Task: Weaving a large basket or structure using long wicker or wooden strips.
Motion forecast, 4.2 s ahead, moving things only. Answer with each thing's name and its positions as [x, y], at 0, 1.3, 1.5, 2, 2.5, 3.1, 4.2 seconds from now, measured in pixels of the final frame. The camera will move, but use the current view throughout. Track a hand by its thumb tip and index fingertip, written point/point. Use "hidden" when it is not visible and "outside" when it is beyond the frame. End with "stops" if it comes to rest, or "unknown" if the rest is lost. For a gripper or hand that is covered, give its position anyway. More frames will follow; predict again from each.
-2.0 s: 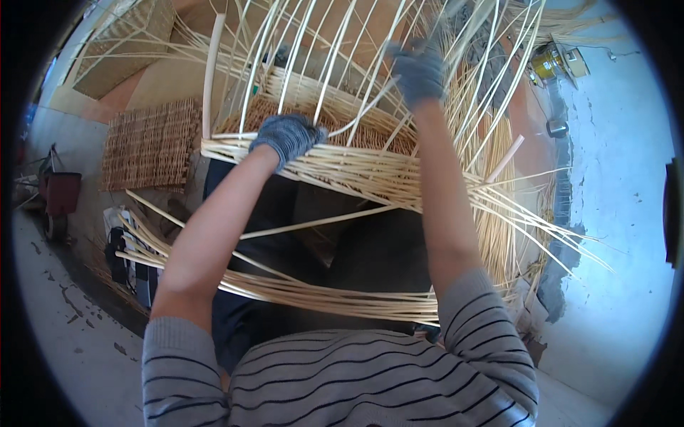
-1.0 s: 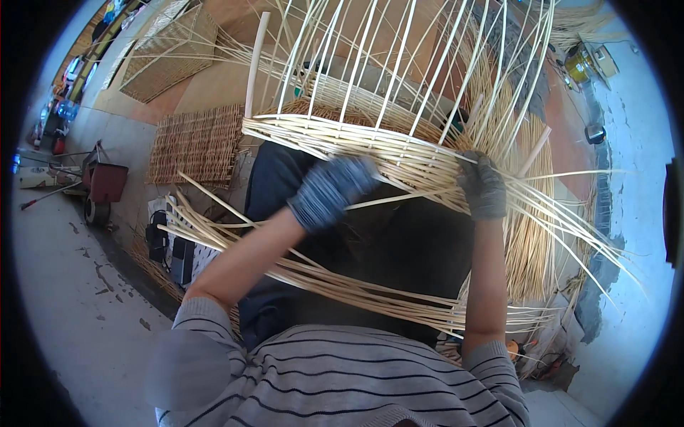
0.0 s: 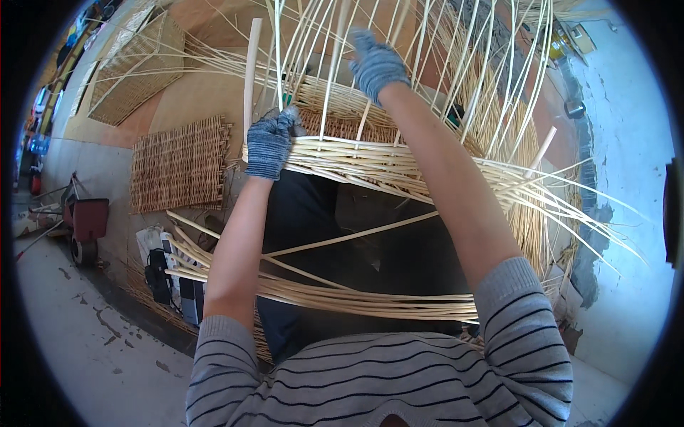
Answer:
large unfinished wicker basket: [363, 149] [383, 153] [383, 154] [364, 148] [374, 145] [377, 155] [381, 154]
bundle of long wicker strips: [337, 299] [337, 299] [337, 299] [337, 299] [337, 299] [337, 299] [410, 240]
long wicker strip: hidden [502, 174] [541, 160] [471, 96] [506, 118] [491, 122] [491, 122]
left hand: [291, 112]/[297, 121] [438, 141]/[422, 131] [437, 147]/[417, 145] [435, 143]/[415, 149] [441, 137]/[426, 117] [407, 227]/[408, 197] [380, 292]/[380, 279]
right hand: [353, 59]/[361, 31] [508, 169]/[506, 164] [513, 160]/[512, 155] [470, 75]/[467, 59] [523, 102]/[519, 96] [521, 184]/[513, 184] [463, 288]/[466, 290]

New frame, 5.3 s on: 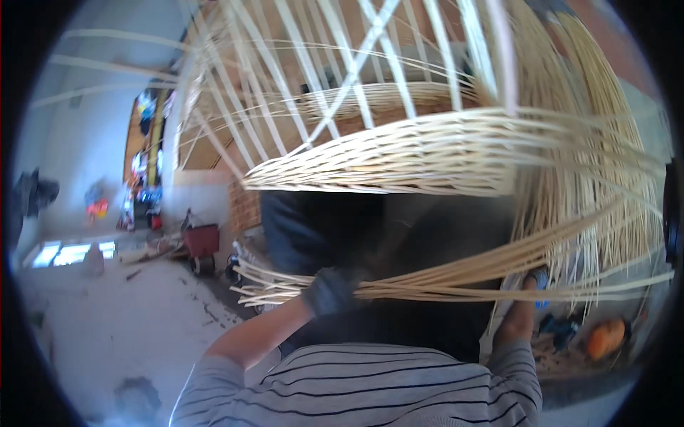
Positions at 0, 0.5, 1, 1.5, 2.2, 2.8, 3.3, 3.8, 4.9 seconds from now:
large unfinished wicker basket: [390, 144] [390, 144] [390, 144] [390, 144] [340, 151] [341, 150] [357, 146] stops
bundle of long wicker strips: [433, 283] [432, 280] [369, 294] [373, 298] [373, 298] [373, 298] [373, 298] [373, 298] [337, 279]
purple-handled pruning shears: hidden [527, 333] [471, 338] [364, 214] [304, 145] [282, 134] [461, 375] hidden hidden
long wicker strip: [358, 64] [358, 64] [358, 64] [358, 64] [408, 26] [389, 99] outside hidden hidden
left hand: [371, 297]/[369, 277] [376, 305]/[393, 275] [363, 324]/[375, 286] [336, 273]/[346, 248] [378, 194]/[340, 134] [380, 175]/[348, 126] [355, 106]/[359, 107] unknown
right hand: [529, 271]/[531, 273] [556, 327]/[557, 331] [493, 363]/[510, 329] [349, 254]/[372, 230] [324, 141]/[294, 110] [283, 110]/[280, 105] [455, 386]/[472, 356] [488, 351]/[494, 340] [348, 295]/[328, 278]

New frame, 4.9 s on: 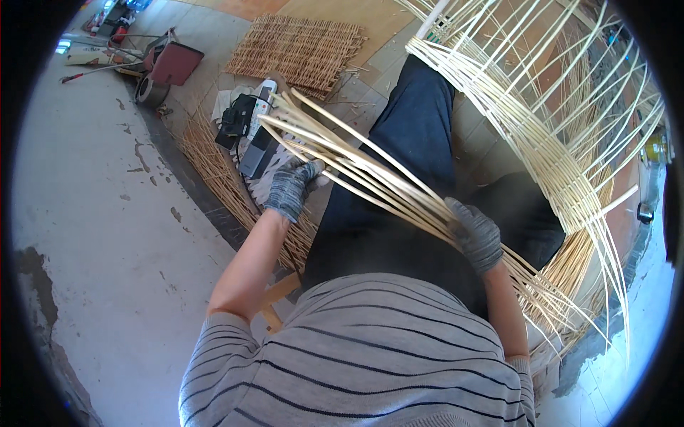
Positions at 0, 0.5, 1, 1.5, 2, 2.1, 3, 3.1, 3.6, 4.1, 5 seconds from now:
large unfinished wicker basket: [513, 123] [513, 123] [513, 123] [513, 123] [493, 110] [493, 113] [501, 126] [501, 124] [505, 122] [514, 135] [510, 135]
bundle of long wicker strips: [401, 197] [407, 191] [421, 206] [410, 240] stops
long wicker strip: [337, 179] [347, 192] [394, 189] [573, 223] [556, 135] [550, 130] [561, 80] [557, 59] [596, 175] [596, 213] [597, 124]
left hand: [319, 165]/[319, 160] [321, 150]/[323, 149] [318, 92]/[284, 71] [500, 149]/[524, 143] [470, 100]/[466, 66] [470, 98]/[467, 66] [520, 95]/[492, 98] [518, 89]/[490, 100] [547, 105]/[510, 90] [561, 154]/[549, 140] [560, 136]/[540, 129]
right hand: [453, 227]/[451, 202] [455, 212]/[455, 189] [460, 216]/[463, 204] [540, 202]/[531, 179] [567, 138]/[557, 134] [565, 139]/[554, 135] [590, 66]/[590, 62] [574, 37]/[576, 40] [609, 178]/[601, 174] [611, 200]/[606, 205] [628, 109]/[624, 106]

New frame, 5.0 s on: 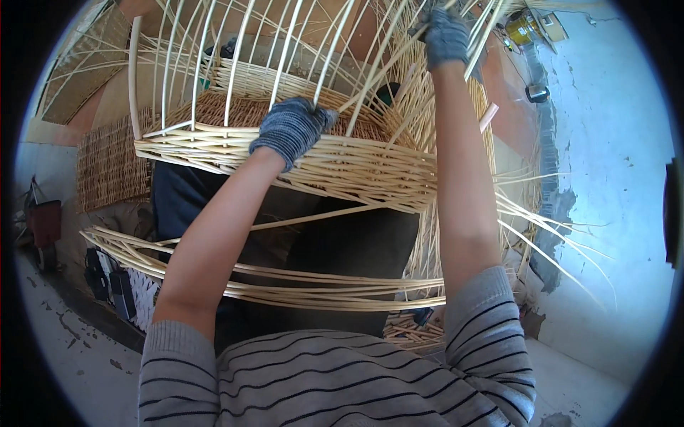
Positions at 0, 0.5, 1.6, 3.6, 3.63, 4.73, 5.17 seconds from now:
large unfinished wicker basket: [294, 144] [305, 153] [341, 169] [292, 158] [292, 159] [252, 181] [232, 186]
long wicker strip: [395, 59] [500, 179] [503, 192] hidden hidden hidden hidden
long wicker strip: hidden hidden hidden hidden hidden [81, 259] [82, 303]
left hand: [336, 116]/[312, 123] [366, 126]/[324, 115] [424, 155]/[401, 106] [137, 126]/[152, 125] [135, 128]/[150, 131] [205, 163]/[217, 155] [191, 130]/[202, 127]
right hand: [435, 11]/[430, 12] [495, 156]/[473, 156] [511, 196]/[506, 187] [461, 175]/[455, 171] [461, 175]/[454, 171] [43, 312]/[77, 285] [92, 290]/[97, 270]

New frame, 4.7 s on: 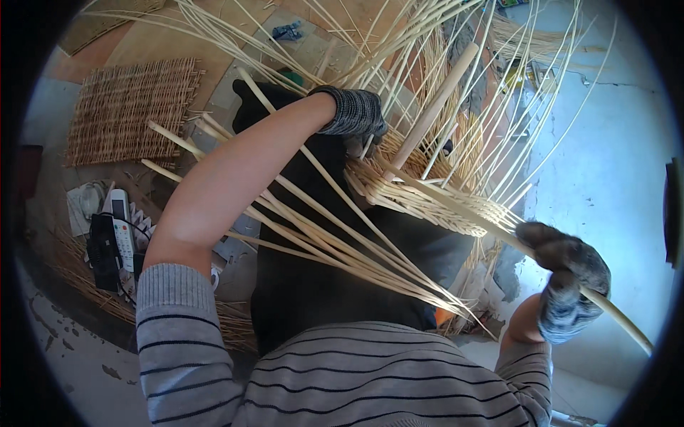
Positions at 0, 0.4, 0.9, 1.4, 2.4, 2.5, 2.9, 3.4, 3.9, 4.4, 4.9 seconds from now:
large unfinished wicker basket: [411, 181] [417, 183] [451, 196] [456, 187] [454, 196] [460, 198] [452, 202] [418, 188] [437, 197] [455, 196] [459, 197]
long wicker strip: [502, 235] [494, 283] [448, 317] [474, 187] [478, 191] [485, 192] [506, 240] [470, 295] [438, 295] [482, 224] [482, 195]
left hand: [363, 151]/[372, 147] [390, 121]/[386, 120] [423, 111]/[431, 149] [410, 103]/[421, 145] [399, 186]/[388, 173] [407, 189]/[392, 180] [411, 150]/[398, 166] [416, 165]/[408, 180] [445, 126]/[445, 157] [419, 114]/[421, 153] [410, 200]/[398, 184]
right hand: [560, 285]/[536, 250] [441, 279]/[458, 251] [414, 312]/[425, 294] [461, 181]/[449, 181] [436, 182]/[441, 176] [444, 185]/[450, 180] [458, 226]/[451, 200] [417, 250]/[402, 233] [392, 255]/[391, 245] [465, 212]/[448, 197] [439, 185]/[429, 178]

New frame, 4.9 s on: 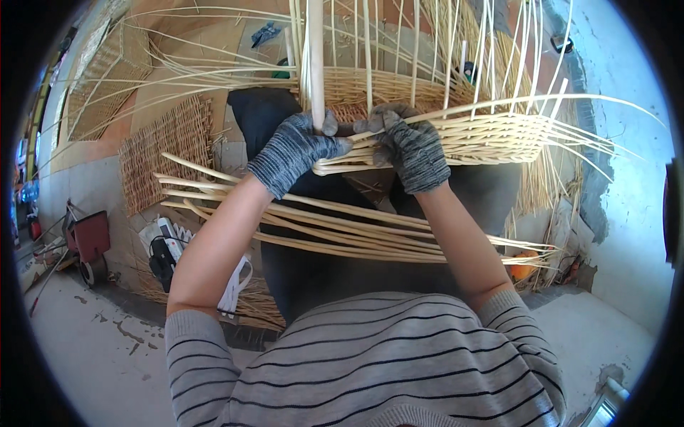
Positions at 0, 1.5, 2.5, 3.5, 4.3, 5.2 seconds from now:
large unfinished wicker basket: [422, 123] [421, 122] [432, 122] [412, 120] [449, 120] [461, 121]
long wicker strip: [460, 109] [403, 83] [484, 96] [393, 21] [528, 115] [564, 103]
left hand: [351, 147]/[327, 136] [328, 134]/[315, 131] [364, 138]/[378, 110] [374, 112]/[365, 121] [466, 113]/[448, 104] [486, 83]/[449, 87]
right hand: [387, 117]/[376, 114] [442, 46]/[432, 39] [444, 87]/[440, 96] outside [531, 95]/[532, 99] [561, 108]/[559, 96]

